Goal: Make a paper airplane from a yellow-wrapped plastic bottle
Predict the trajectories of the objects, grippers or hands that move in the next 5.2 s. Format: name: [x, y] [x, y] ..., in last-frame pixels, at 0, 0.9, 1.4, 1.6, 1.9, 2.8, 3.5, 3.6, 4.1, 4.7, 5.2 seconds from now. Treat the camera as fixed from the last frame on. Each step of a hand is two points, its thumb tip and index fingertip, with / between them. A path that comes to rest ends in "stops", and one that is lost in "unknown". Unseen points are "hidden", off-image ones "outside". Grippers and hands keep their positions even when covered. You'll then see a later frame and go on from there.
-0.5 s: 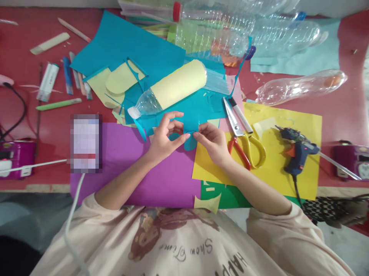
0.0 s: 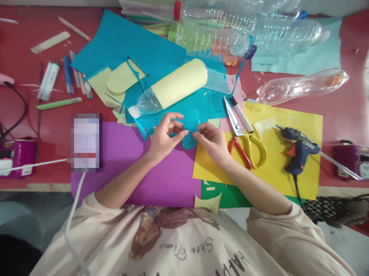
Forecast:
small blue folded paper piece: [191, 130] [189, 132] [192, 130] [194, 128] [192, 127] [190, 137] [190, 144] [190, 144] [189, 141] [189, 137] [190, 136]
left hand: [191, 131]/[182, 120] [192, 132]/[181, 118] [186, 127]/[180, 129] [192, 134]/[189, 132] [192, 132]/[185, 128] [195, 134]/[182, 137] [194, 135]/[190, 141] [191, 134]/[190, 141] [184, 135]/[191, 133] [193, 134]/[190, 133] [193, 134]/[190, 134]
right hand: [192, 133]/[197, 136] [190, 132]/[197, 139] [196, 126]/[201, 133] [195, 129]/[199, 133] [190, 139]/[188, 134] [189, 134]/[198, 139] [191, 134]/[194, 138] stops

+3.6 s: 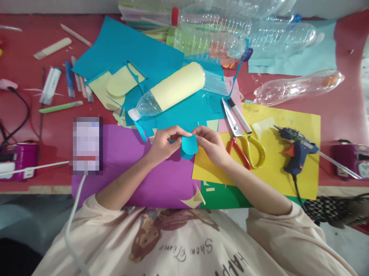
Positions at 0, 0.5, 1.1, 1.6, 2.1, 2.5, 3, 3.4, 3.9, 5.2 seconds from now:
small blue folded paper piece: [189, 145] [188, 142] [188, 138] [189, 137] [190, 136] [191, 137] [191, 135] [191, 134] [204, 133] [215, 130]
yellow-wrapped plastic bottle: [170, 91] [170, 91] [170, 91] [170, 91] [170, 91] [170, 91] [170, 91] [170, 91] [170, 91] [187, 106]
left hand: [190, 136]/[189, 142] [183, 137]/[190, 134] [192, 136]/[189, 135] [191, 135]/[189, 135] [187, 135]/[188, 135] [187, 137]/[188, 138] [187, 136]/[186, 136] [186, 131]/[185, 134] [157, 114]/[163, 113] [184, 135]/[176, 110]
right hand: [191, 135]/[192, 139] [191, 136]/[193, 137] [190, 136]/[193, 137] [191, 136]/[193, 137] [192, 136]/[192, 139] [193, 137]/[190, 139] [194, 135]/[193, 137] [195, 133]/[193, 134] [203, 123]/[201, 125] [190, 153]/[186, 157]

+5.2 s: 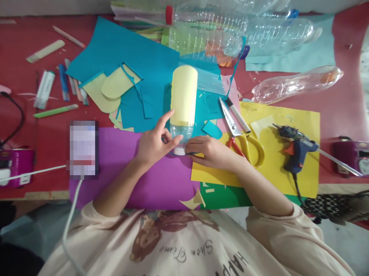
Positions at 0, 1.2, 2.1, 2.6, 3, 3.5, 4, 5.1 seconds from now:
yellow-wrapped plastic bottle: [183, 107] [181, 114] [181, 119] [187, 127] [185, 125] [169, 116] [182, 120] [188, 131]
dark blue hot glue gun: [296, 144] [301, 145] [266, 102] [296, 93] [274, 105] [254, 116] [258, 120] [263, 99]
left hand: [182, 136]/[173, 111] [182, 139]/[182, 115] [192, 155]/[191, 122] [195, 163]/[194, 130] [194, 161]/[190, 129] [173, 132]/[167, 107] [180, 136]/[187, 117] [189, 152]/[193, 130]
right hand: [188, 154]/[185, 158] [282, 157]/[295, 159] [251, 115]/[253, 115] [277, 108]/[282, 106] unknown

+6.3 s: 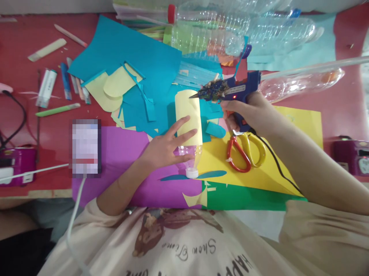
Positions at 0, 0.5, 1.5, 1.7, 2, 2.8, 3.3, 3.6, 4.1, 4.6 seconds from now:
small blue folded paper piece: [216, 130] [216, 130] [216, 130] [216, 130] [216, 130] [216, 130] [216, 130] [214, 129] [232, 103] [197, 91]
dark blue hot glue gun: [235, 94] [239, 95] [231, 97] [238, 98] [241, 97] [282, 113] [289, 125] [293, 130] stops
right hand: [218, 107]/[229, 118] [222, 108]/[236, 120] [216, 110]/[232, 123] [222, 111]/[238, 125] [223, 111]/[238, 123] [279, 118]/[279, 124] [289, 124]/[290, 128] [212, 132]/[214, 128] [227, 100]/[229, 99] [189, 89]/[198, 90]

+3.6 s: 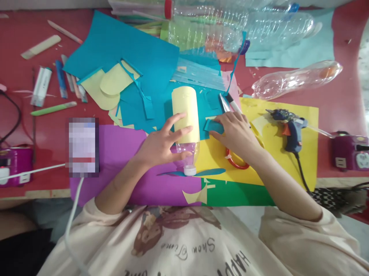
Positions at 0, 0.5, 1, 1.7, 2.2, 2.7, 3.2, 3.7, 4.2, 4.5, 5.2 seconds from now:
small blue folded paper piece: [213, 126] [230, 99] [195, 86] [193, 87] [194, 86] [194, 88] [193, 90] [192, 90] [190, 93] stops
left hand: [192, 155]/[191, 129] [191, 155]/[193, 131] [192, 156]/[193, 131] [193, 155]/[194, 131] [193, 156]/[194, 131] [191, 155]/[193, 130] [191, 153]/[193, 129] [185, 129]/[187, 107] [177, 111]/[180, 97] [182, 116]/[184, 101] [188, 120]/[185, 97]
right hand: [210, 130]/[212, 125] [225, 96]/[227, 96] [187, 85]/[196, 86] [181, 86]/[193, 88] [179, 82]/[188, 83] [196, 76]/[190, 78] [195, 81]/[193, 93] [195, 92]/[187, 94] [194, 91]/[186, 92] stops

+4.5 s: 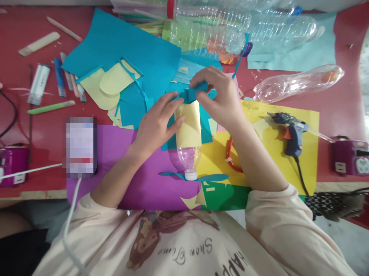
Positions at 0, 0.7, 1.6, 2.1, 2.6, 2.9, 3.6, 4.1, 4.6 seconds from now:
left hand: [182, 118]/[185, 102] [189, 122]/[186, 98] [191, 124]/[186, 102] [191, 126]/[183, 103] [192, 127]/[186, 99] [193, 128]/[187, 99] [192, 129]/[184, 93] [194, 127]/[185, 86] [193, 129]/[184, 91]
right hand: [195, 91]/[189, 92] [195, 91]/[188, 92] [199, 96]/[193, 96] [192, 114]/[185, 101] [192, 114]/[186, 101] [192, 115]/[185, 100] [192, 117]/[192, 92] stops

